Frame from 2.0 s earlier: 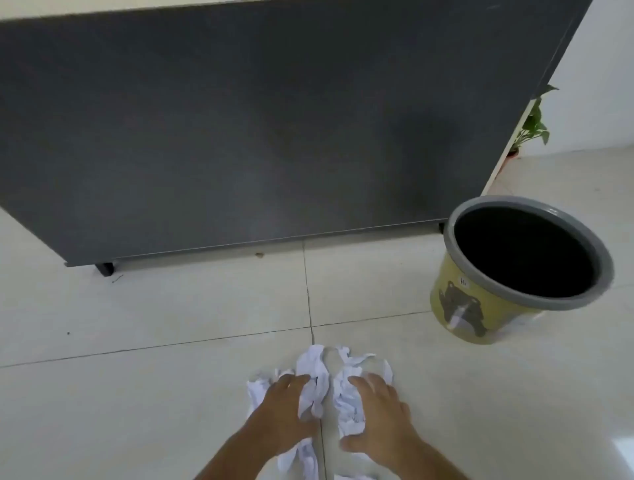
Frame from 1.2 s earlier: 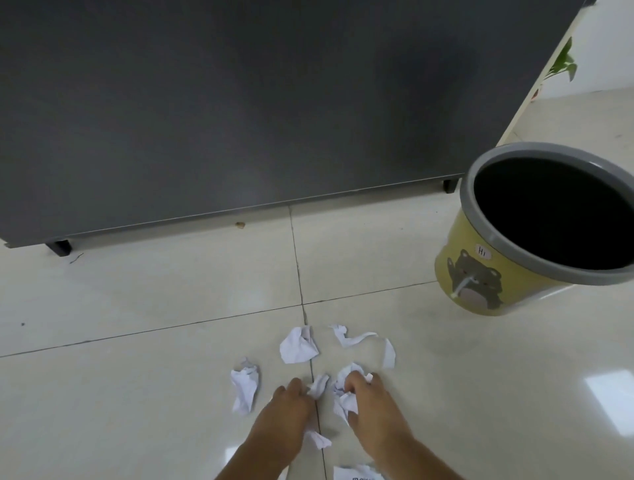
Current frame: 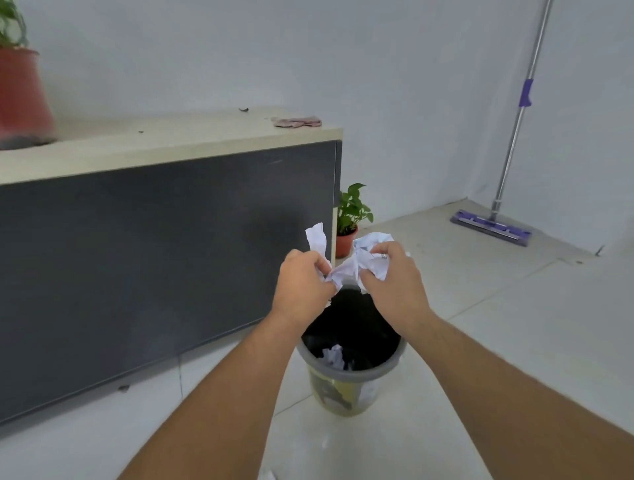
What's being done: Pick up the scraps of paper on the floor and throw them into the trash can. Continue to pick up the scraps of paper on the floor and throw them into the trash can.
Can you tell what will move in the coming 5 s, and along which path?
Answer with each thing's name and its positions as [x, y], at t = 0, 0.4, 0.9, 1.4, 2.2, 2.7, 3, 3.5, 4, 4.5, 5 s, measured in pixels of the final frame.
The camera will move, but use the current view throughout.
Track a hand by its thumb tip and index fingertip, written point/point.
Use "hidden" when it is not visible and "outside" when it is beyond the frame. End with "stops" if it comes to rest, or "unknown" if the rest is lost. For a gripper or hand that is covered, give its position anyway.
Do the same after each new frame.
small bunch of white paper scraps: [319, 249] [325, 265] [331, 347] [331, 347] [331, 347] [331, 347] [331, 347] [331, 347] [331, 347] hidden hidden
crumpled wad of white paper scraps: [371, 256] [374, 270] [353, 352] [353, 352] [353, 352] [353, 352] [353, 352] [353, 352] [353, 352] hidden hidden
flat white paper scrap: outside outside outside outside outside outside [228, 364] [319, 273] [335, 308] hidden hidden
paper scrap with black print: outside outside outside outside outside outside [294, 341] [364, 269] [358, 302] hidden hidden
left hand: [338, 283]/[331, 277] [342, 296]/[338, 291] [338, 309]/[333, 296] outside/[185, 446] outside outside [235, 363]/[236, 363] [313, 280]/[306, 276] [349, 311]/[334, 301] [289, 328]/[272, 315] outside
right hand: [361, 263]/[369, 248] [365, 281]/[375, 265] [351, 302]/[359, 286] [246, 468]/[247, 439] outside outside [299, 351]/[302, 359] [366, 277]/[369, 268] [371, 318]/[378, 302] [320, 332]/[322, 314] [227, 448]/[228, 427]

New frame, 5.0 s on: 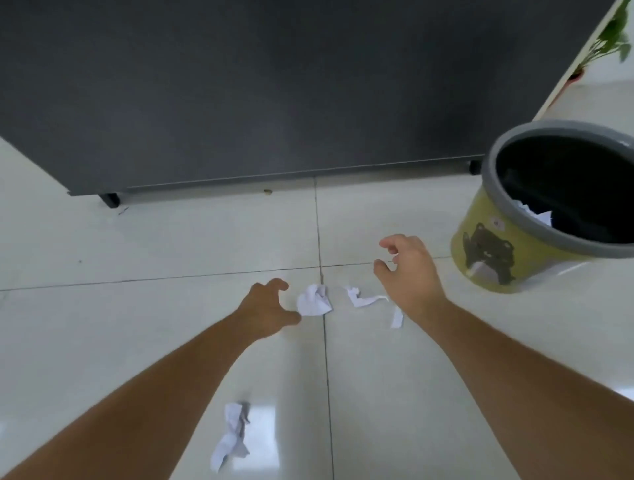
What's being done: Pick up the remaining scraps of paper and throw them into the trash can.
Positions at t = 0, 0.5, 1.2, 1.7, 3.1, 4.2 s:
long twisted paper scrap: [232, 435] [245, 409] hidden hidden hidden hidden
rounded crumpled paper scrap: [314, 301] [314, 301] [317, 302] [331, 323] [602, 165] hidden
thin torn paper strip: [371, 300] [371, 300] [362, 304] [354, 305] [613, 111] hidden
left hand: [302, 317]/[287, 287] [244, 425]/[246, 398] [297, 316]/[311, 274] [312, 318]/[323, 297] [597, 123]/[611, 117] [513, 178]/[463, 157]
right hand: [379, 263]/[381, 245] [350, 291]/[353, 273] [362, 307]/[368, 281] [354, 310]/[357, 305] outside outside

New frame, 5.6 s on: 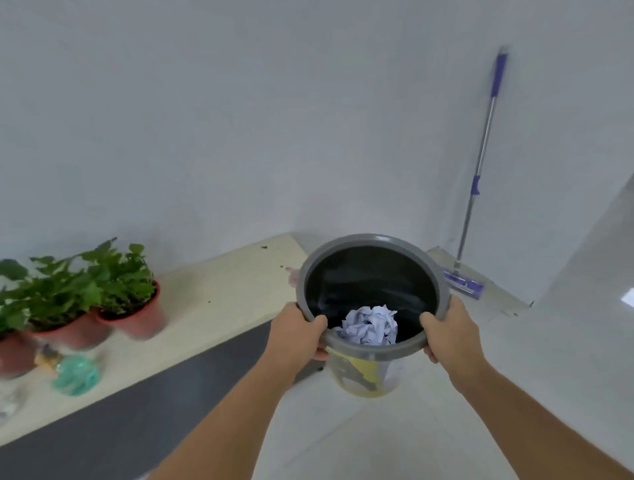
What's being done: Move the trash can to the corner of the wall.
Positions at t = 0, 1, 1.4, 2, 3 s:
left hand: [322, 320]/[315, 316] [390, 222]/[391, 224] [388, 184]/[381, 184] [406, 154]/[400, 154] [391, 235]/[387, 231]
right hand: [427, 321]/[429, 304] [501, 228]/[508, 221] [481, 191]/[486, 185] [476, 158]/[481, 154] [434, 239]/[439, 233]

